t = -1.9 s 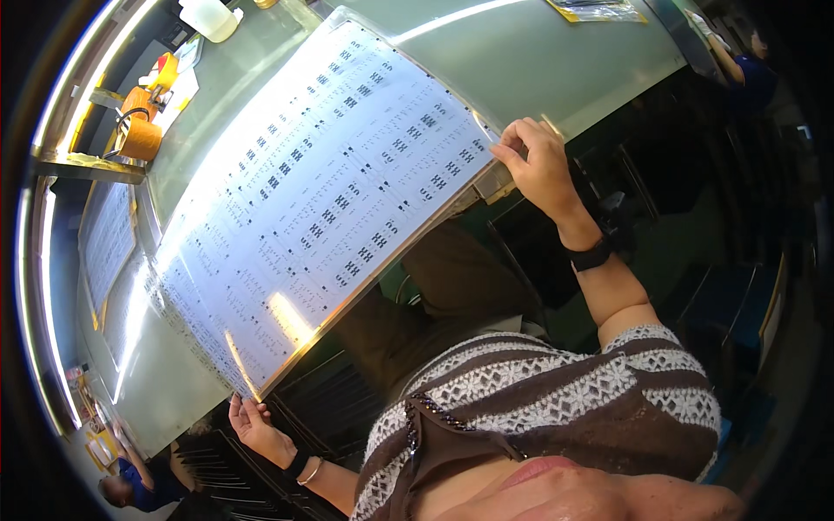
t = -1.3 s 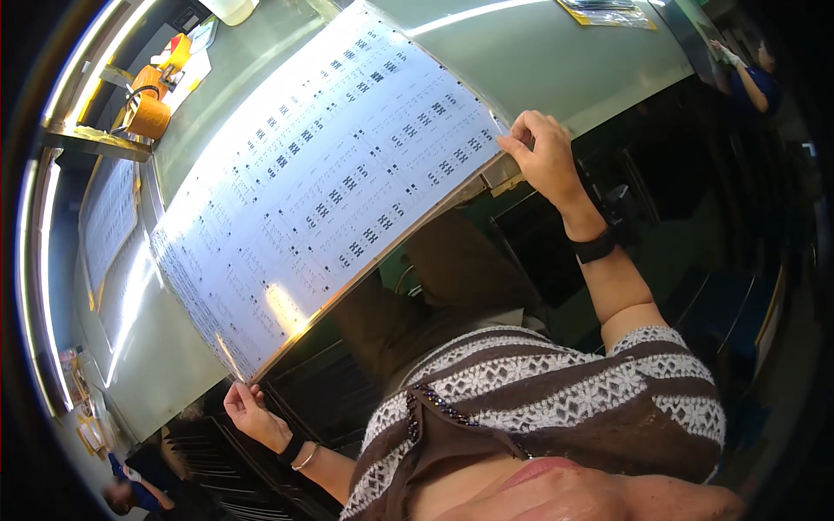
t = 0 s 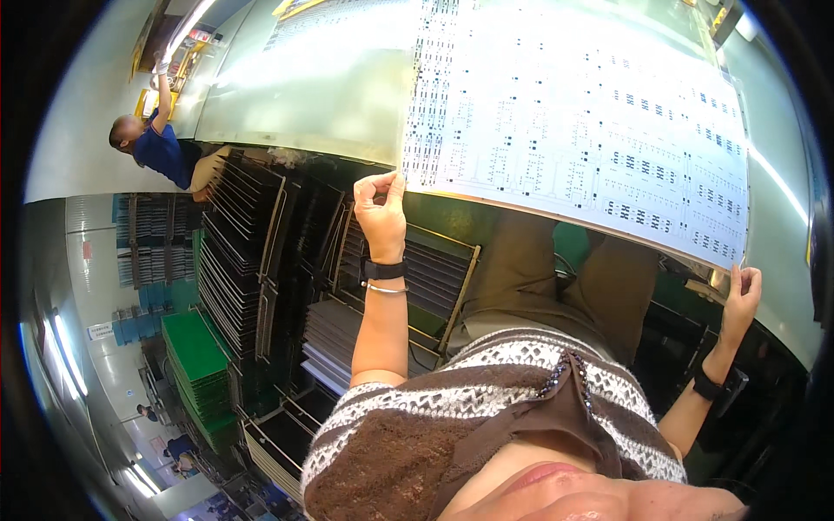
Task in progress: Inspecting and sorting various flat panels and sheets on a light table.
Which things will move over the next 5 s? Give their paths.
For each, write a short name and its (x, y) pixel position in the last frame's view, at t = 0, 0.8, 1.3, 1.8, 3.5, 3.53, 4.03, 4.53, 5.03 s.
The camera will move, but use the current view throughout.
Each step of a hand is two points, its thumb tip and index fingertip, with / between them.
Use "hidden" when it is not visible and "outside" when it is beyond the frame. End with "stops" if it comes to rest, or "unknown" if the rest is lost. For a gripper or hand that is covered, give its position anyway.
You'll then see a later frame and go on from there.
clear film with sparse black markings: (580, 124) (606, 128) (596, 157) (599, 136) hidden hidden hidden hidden hidden
clear film with dense black markings: hidden (312, 45) (312, 45) (312, 45) (316, 71) (313, 74) (309, 54) (526, 147) (552, 173)
left hand: (401, 178)/(396, 177) (412, 155)/(393, 116) (457, 39)/(428, 15) (450, 38)/(419, 22) (368, 68)/(359, 71) (368, 72)/(361, 73) (268, 158)/(321, 130) (309, 194)/(319, 187) (311, 196)/(324, 198)
right hand: (738, 266)/(741, 279) (744, 104)/(738, 83) (760, 138)/(764, 120) (650, 289)/(653, 246) (376, 1)/(392, 6) (371, 13)/(384, 14) outside (712, 271)/(708, 277) (690, 335)/(688, 326)

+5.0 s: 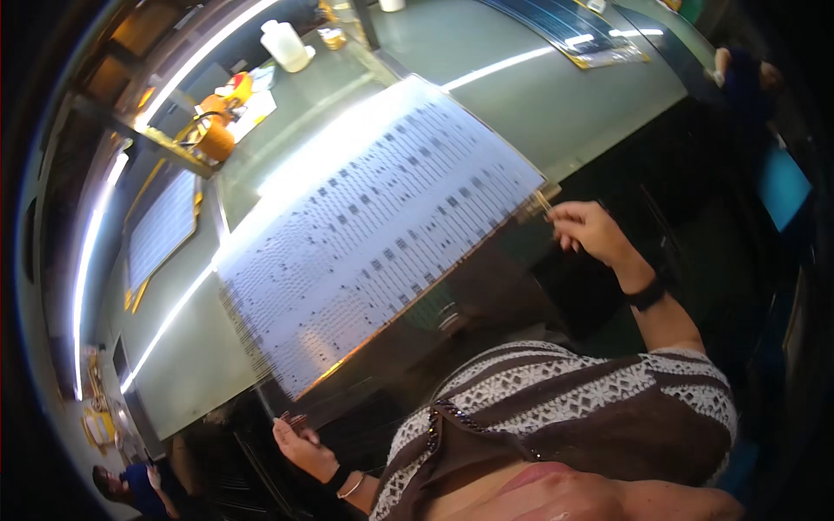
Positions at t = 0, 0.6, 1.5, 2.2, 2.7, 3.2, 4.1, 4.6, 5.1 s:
white panel: (378, 228) (378, 228) (378, 228) (378, 228) (378, 228) (378, 228) (402, 290) (371, 264) hidden
clear film with dense black markings: (391, 260) (395, 256) (399, 263) (399, 302) (411, 283) (399, 277) (408, 276) (355, 298) hidden
left hand: (278, 420)/(287, 415) (289, 424)/(287, 418) (299, 434)/(297, 430) (325, 427)/(331, 423) (320, 436)/(329, 443) (251, 290)/(223, 286) (256, 348)/(222, 363) (250, 451)/(262, 436) (228, 363)/(209, 360)
right hand: (556, 223)/(551, 221) (560, 209)/(566, 211) (571, 213)/(581, 214) (605, 226)/(606, 214) (480, 114)/(466, 100) (475, 116)/(469, 99) (610, 230)/(597, 225) (610, 207)/(568, 181) unknown

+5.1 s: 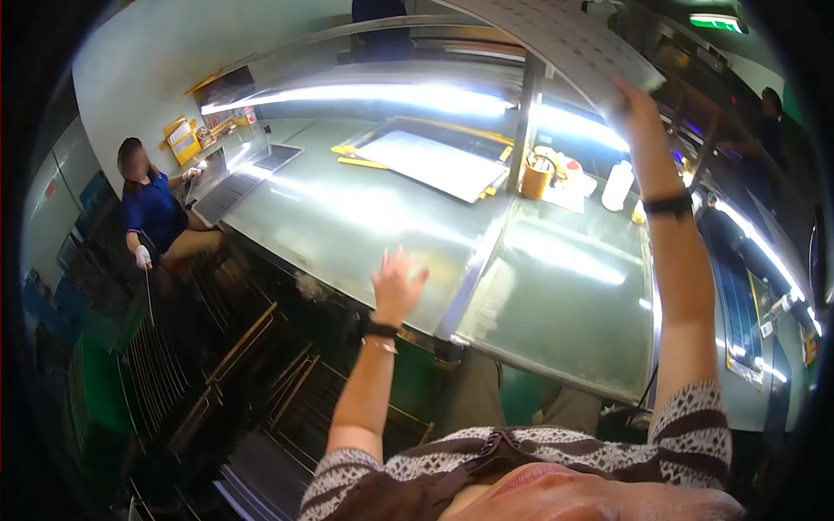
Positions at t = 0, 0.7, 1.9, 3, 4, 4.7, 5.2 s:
blue panel: hidden hidden (578, 510) (600, 499) (598, 292) (534, 298) (554, 293)
stack of blue sheets and grid films: hidden hidden hidden hidden hidden (729, 201) (722, 237)
left hand: (430, 271)/(415, 253) (426, 300)/(411, 279) (463, 267)/(462, 251) (487, 236)/(483, 225) (530, 258)/(537, 264) (478, 246)/(476, 243) (511, 276)/(515, 253)
right hand: (610, 94)/(611, 76) (467, 189)/(456, 190) (579, 495)/(575, 497) outside (606, 363)/(604, 352) (739, 216)/(725, 225) (731, 278)/(732, 273)

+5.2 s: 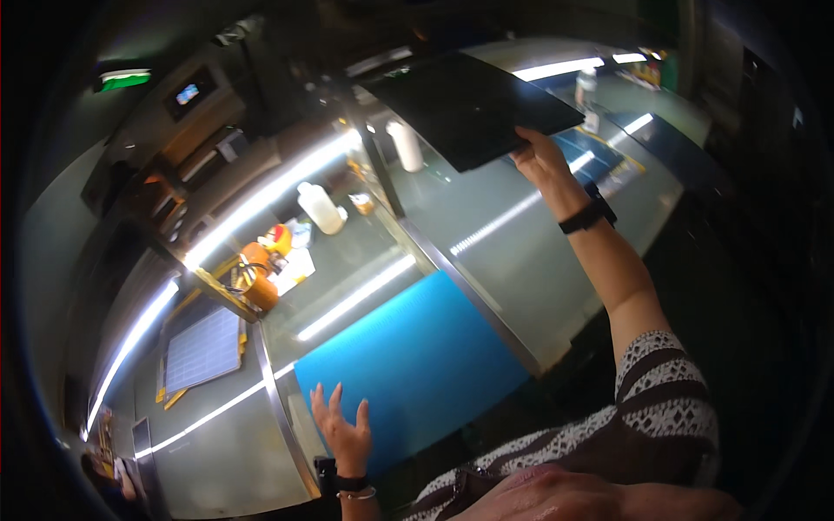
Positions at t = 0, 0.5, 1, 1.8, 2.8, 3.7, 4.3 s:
stack of blue sheets and grid films: (469, 107) (572, 263) (558, 271) (543, 267) (551, 253) stops
black grid-patterned film: hidden (574, 264) (559, 271) (543, 267) (539, 286) (536, 252) (428, 379)
left hand: (361, 406)/(337, 389) (471, 421)/(460, 388) (470, 419)/(463, 384) (468, 421)/(464, 384) (528, 370)/(522, 337) (511, 303)/(502, 285) (343, 423)/(338, 415)
right hand: (521, 123)/(515, 118) (627, 307)/(619, 299) (611, 297)/(607, 289) (609, 294)/(589, 288) (560, 352)/(564, 336) (578, 283)/(577, 280) (544, 335)/(543, 330)

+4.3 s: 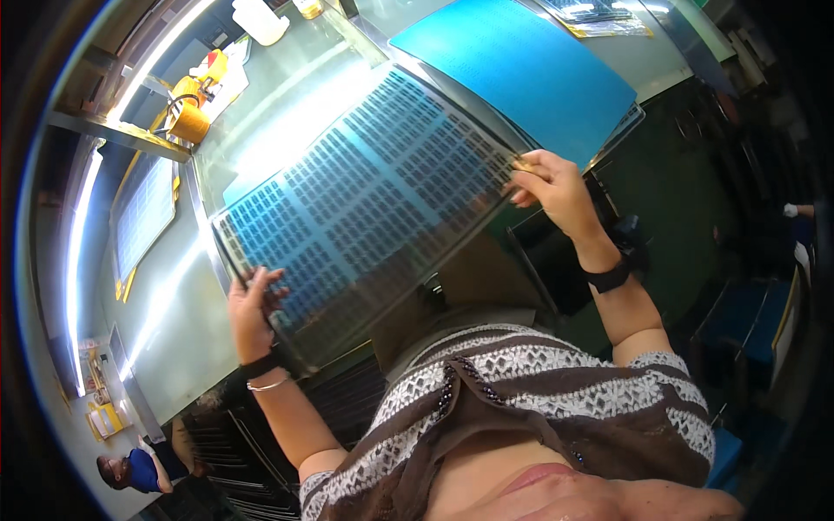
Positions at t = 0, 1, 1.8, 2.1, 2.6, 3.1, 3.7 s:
black grid-patterned film: (365, 208) (347, 200) (355, 200) (374, 188) (370, 191) (363, 197) (355, 198)
left hand: (267, 270)/(264, 260) (284, 313)/(279, 311) (302, 318)/(286, 299) (307, 315)/(304, 292) (263, 194)/(240, 185) (262, 192)/(242, 182) (266, 280)/(265, 264)
right hand: (519, 170)/(519, 165) (492, 180)/(503, 173) (498, 174)/(491, 145) (447, 82)/(429, 68) (432, 72)/(421, 59) (483, 216)/(478, 171) (482, 171)/(465, 168)

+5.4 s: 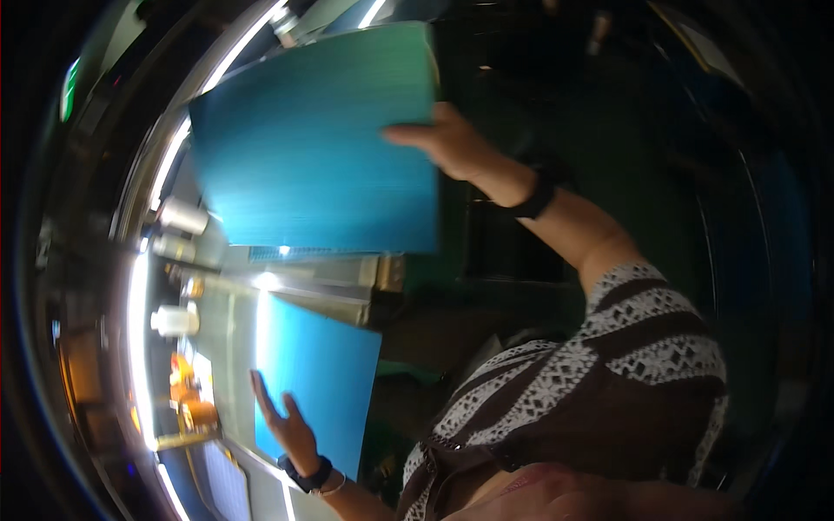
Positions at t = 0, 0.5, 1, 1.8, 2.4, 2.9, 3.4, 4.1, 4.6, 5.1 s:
black grid-patterned film: hidden (332, 218) (323, 221) (256, 144) (314, 389) (349, 405) (337, 413) (320, 399) (317, 414) (325, 417)
left hand: (286, 393)/(258, 373) (314, 344)/(285, 326) (359, 313)/(317, 298) (382, 252)/(330, 239) (264, 444)/(288, 403) (360, 501)/(359, 494) (374, 507)/(370, 503) (355, 503)/(353, 500) (362, 497)/(354, 498) (366, 496)/(343, 503)
right hand: (384, 144)/(378, 140) (401, 218)/(369, 219) (418, 265)/(399, 245) (281, 72)/(266, 74) (397, 392)/(383, 392) (411, 310)/(398, 311) (416, 332)/(427, 333) (398, 319)/(409, 313) (403, 311)/(411, 309) (403, 312)/(399, 300)

